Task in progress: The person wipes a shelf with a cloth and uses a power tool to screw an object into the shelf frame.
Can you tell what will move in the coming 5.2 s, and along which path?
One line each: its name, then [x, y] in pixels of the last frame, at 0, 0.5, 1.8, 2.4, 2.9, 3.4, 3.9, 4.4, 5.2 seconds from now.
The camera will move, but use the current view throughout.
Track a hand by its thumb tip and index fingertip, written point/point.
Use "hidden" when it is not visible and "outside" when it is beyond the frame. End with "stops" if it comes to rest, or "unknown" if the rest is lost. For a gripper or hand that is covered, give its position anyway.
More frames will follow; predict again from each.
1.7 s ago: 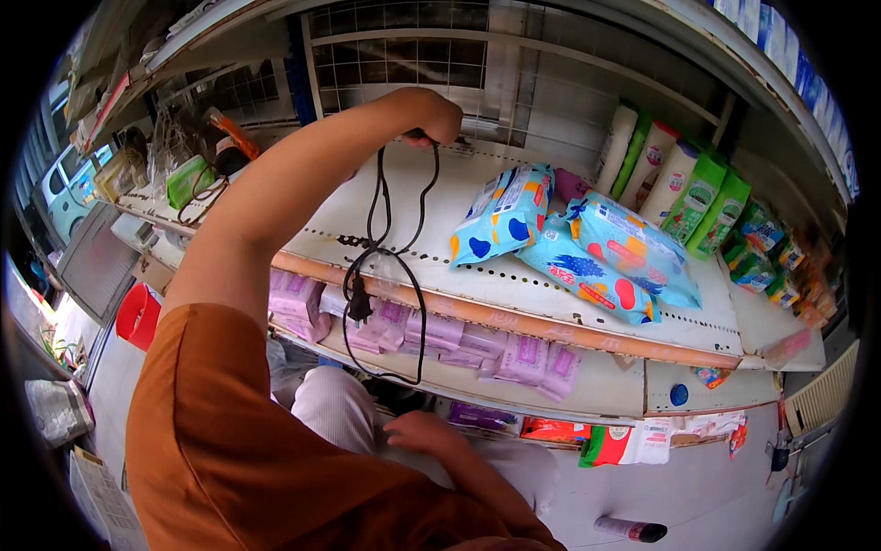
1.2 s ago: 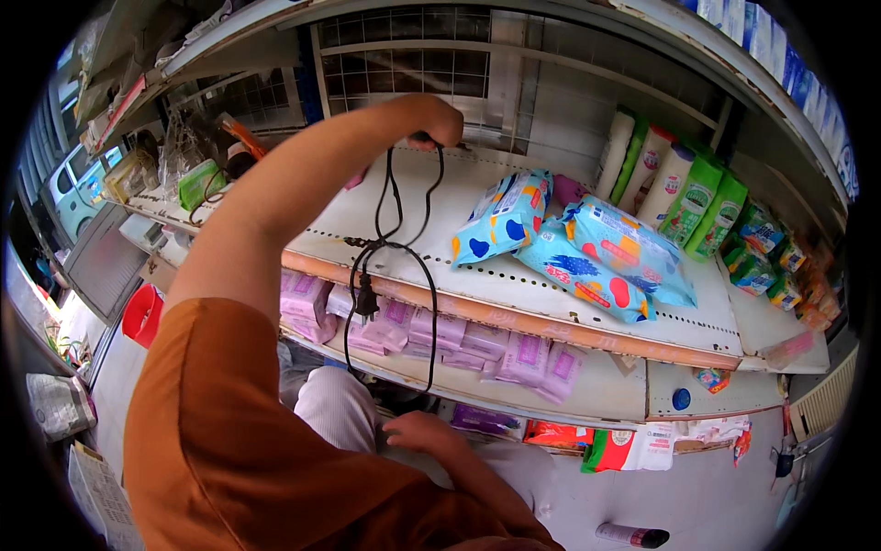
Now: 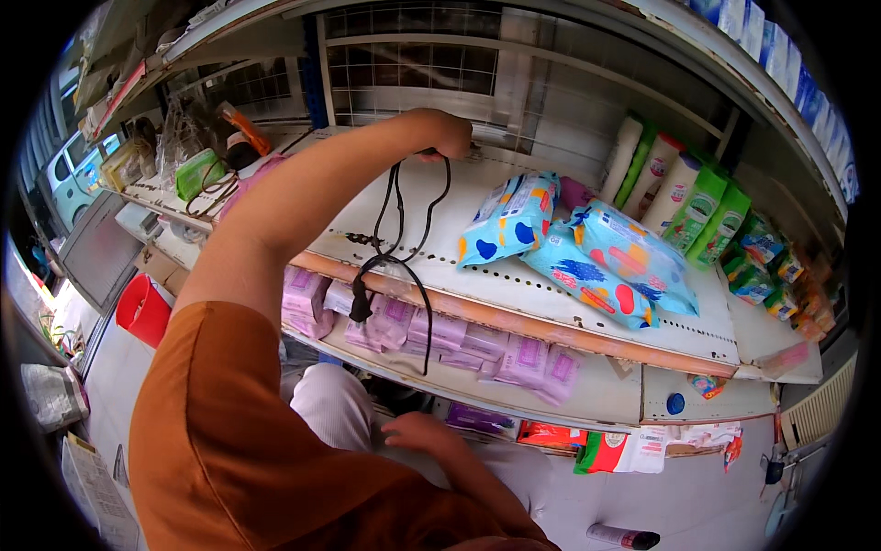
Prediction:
corded soldering iron with green handle: [440, 149] [429, 145] [442, 155] [396, 198] [388, 336] [393, 423] [393, 421] [527, 222] [538, 157]
left hand: [444, 148]/[434, 159] [450, 152]/[443, 159] [444, 157]/[438, 162] [396, 217]/[402, 195] [380, 367]/[391, 334] [375, 427]/[407, 419] [376, 427]/[413, 414] [448, 458]/[478, 455] [426, 494]/[450, 497]
right hand: [390, 444]/[384, 429] [394, 444]/[389, 432] [394, 441]/[389, 428] [406, 431]/[403, 416] [425, 428]/[420, 416] [398, 464]/[417, 434] [399, 459]/[425, 420] [537, 245]/[538, 205] [530, 154]/[545, 155]

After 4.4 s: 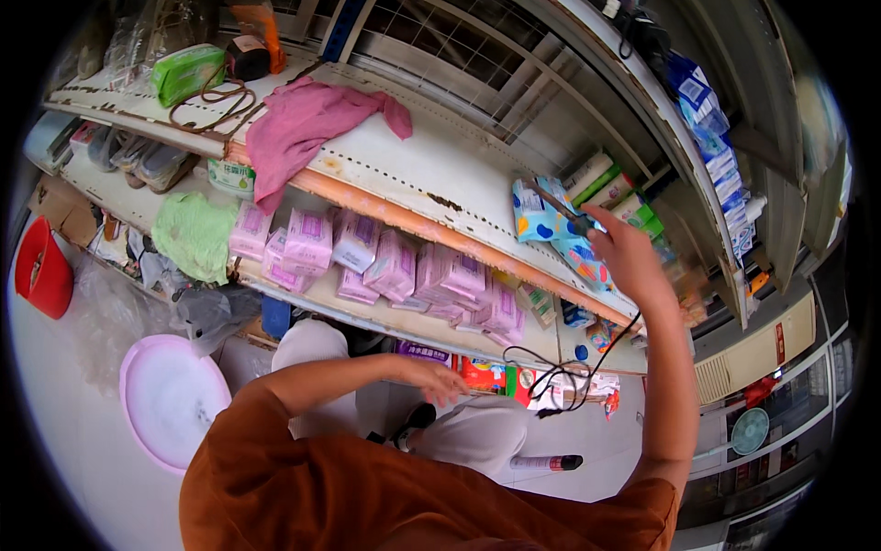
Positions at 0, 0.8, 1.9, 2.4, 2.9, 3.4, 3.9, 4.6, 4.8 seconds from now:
corded soldering iron with green handle: [584, 225] [553, 167] [534, 165] [548, 173] [534, 168] [537, 172] [535, 168] stops
left hand: [456, 396]/[468, 391] [432, 435]/[443, 434] [416, 444]/[427, 445] [417, 441]/[426, 443] [406, 439]/[413, 436] [410, 441]/[418, 440] [405, 439]/[414, 438] stops
right hand: [593, 241]/[589, 216] [553, 165]/[555, 166] [537, 166]/[541, 163] [547, 174]/[548, 171] [538, 169]/[542, 172] [537, 173]/[541, 170] [540, 171]/[542, 166] [534, 163]/[537, 163] [534, 163]/[538, 163]

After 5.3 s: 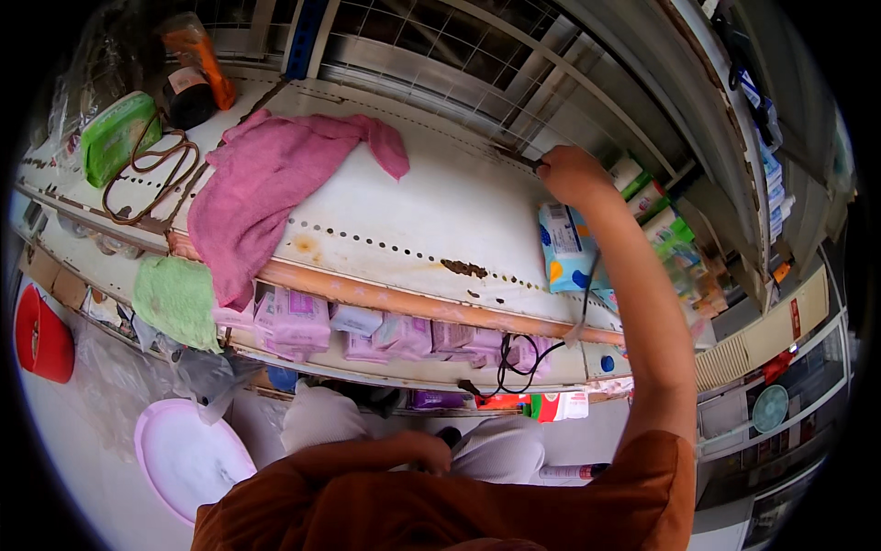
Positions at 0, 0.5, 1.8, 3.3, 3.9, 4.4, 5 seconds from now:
corded soldering iron with green handle: [542, 167] [539, 165] [548, 170] [529, 170] [537, 175] [526, 173] [527, 173]
right hand: [544, 168]/[551, 167] [541, 166]/[546, 163] [548, 171]/[552, 169] [535, 176]/[538, 177] [540, 182]/[548, 185] [531, 177]/[539, 179] [532, 178]/[539, 180]

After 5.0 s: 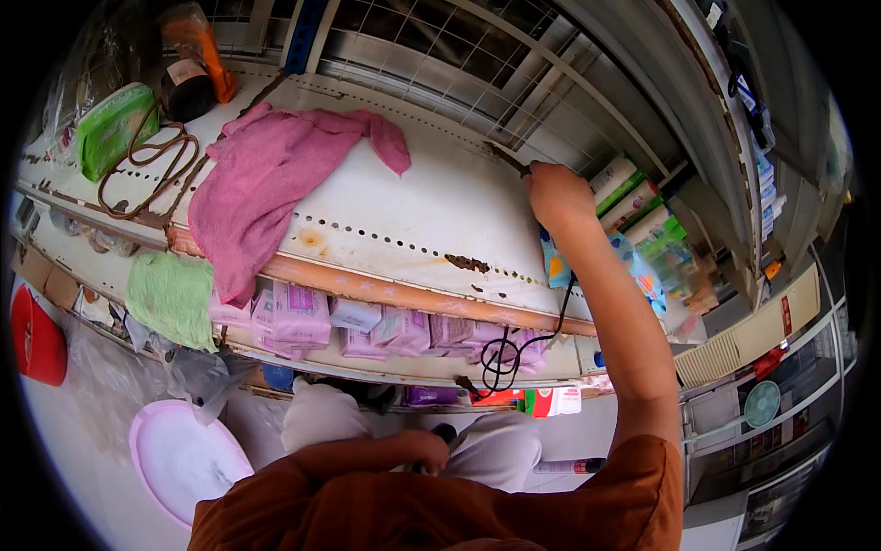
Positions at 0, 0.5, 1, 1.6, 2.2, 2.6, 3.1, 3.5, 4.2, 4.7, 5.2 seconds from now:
corded soldering iron with green handle: [530, 174] [530, 174] [533, 181] [553, 187] [553, 184] [554, 189] [553, 185] [549, 191] [532, 201] [524, 210] [525, 205]
right hand: [535, 179]/[541, 181] [535, 184]/[540, 182] [535, 180]/[541, 185] [560, 190]/[550, 178] [561, 190]/[548, 183] [564, 192]/[550, 184] [564, 192]/[550, 183] [550, 193]/[540, 181] [539, 198]/[528, 188] [517, 214]/[521, 202] [519, 206]/[515, 198]

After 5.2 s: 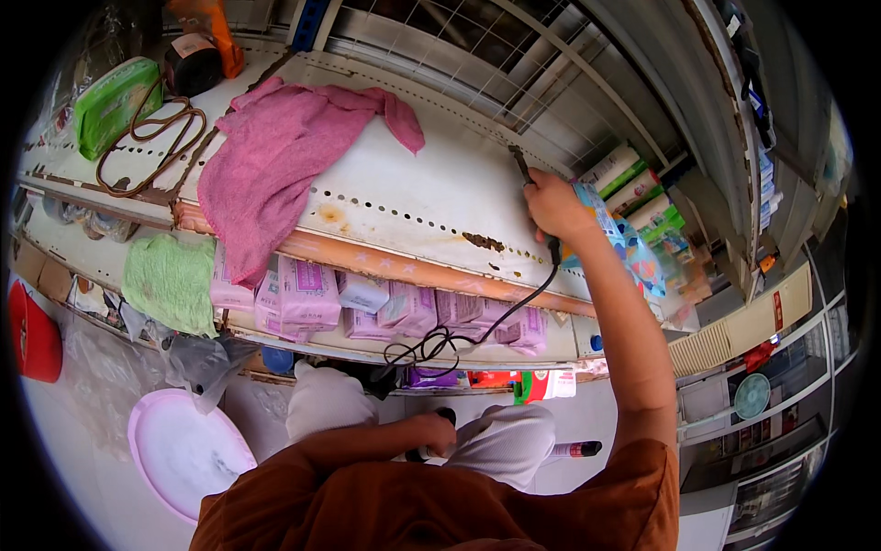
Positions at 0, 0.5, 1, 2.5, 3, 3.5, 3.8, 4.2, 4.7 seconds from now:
corded soldering iron with green handle: [531, 189] [531, 187] [524, 185] [523, 185] [512, 179] [504, 176] [517, 192] [511, 171] [520, 171]
right hand: [526, 189]/[521, 182] [524, 188]/[520, 182] [530, 191]/[524, 183] [522, 189]/[515, 173] [519, 188]/[510, 175] [504, 182]/[495, 162] [522, 199]/[513, 177] [522, 178]/[514, 167] [529, 175]/[521, 163]

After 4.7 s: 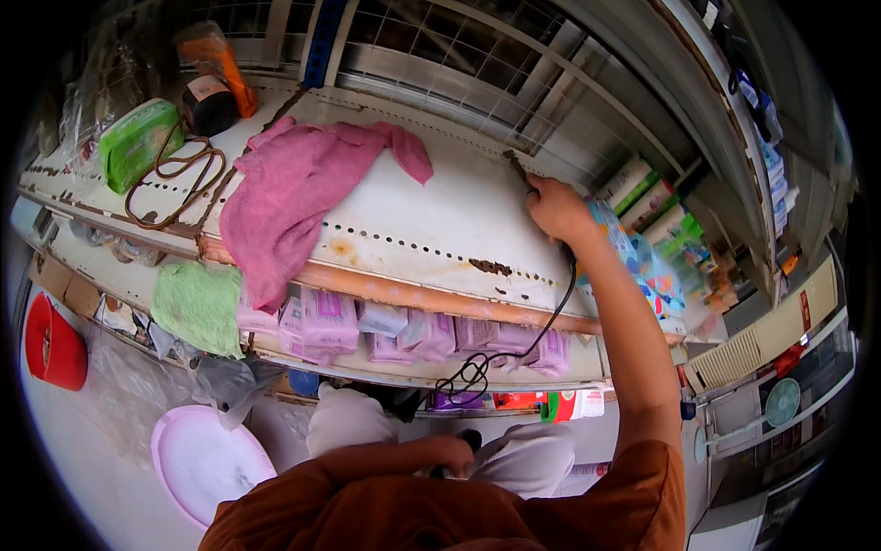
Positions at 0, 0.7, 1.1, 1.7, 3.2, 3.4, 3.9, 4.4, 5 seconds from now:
corded soldering iron with green handle: [534, 194] [521, 187] [416, 139] [400, 150] [408, 146] [472, 183] [589, 384] [668, 423] [775, 495]
left hand: [456, 479]/[464, 467] [454, 477]/[461, 466] [458, 474]/[464, 462] [460, 476]/[462, 470] [459, 470]/[463, 459] [455, 468]/[462, 454] [427, 463]/[435, 447] [397, 448]/[401, 427] [396, 445]/[399, 423]
right hand: [542, 198]/[535, 186] [522, 197]/[515, 181] [414, 153]/[409, 137] [411, 159]/[402, 130] [411, 153]/[400, 125] [479, 186]/[455, 160] [598, 393]/[577, 360] [677, 438]/[675, 409] unknown

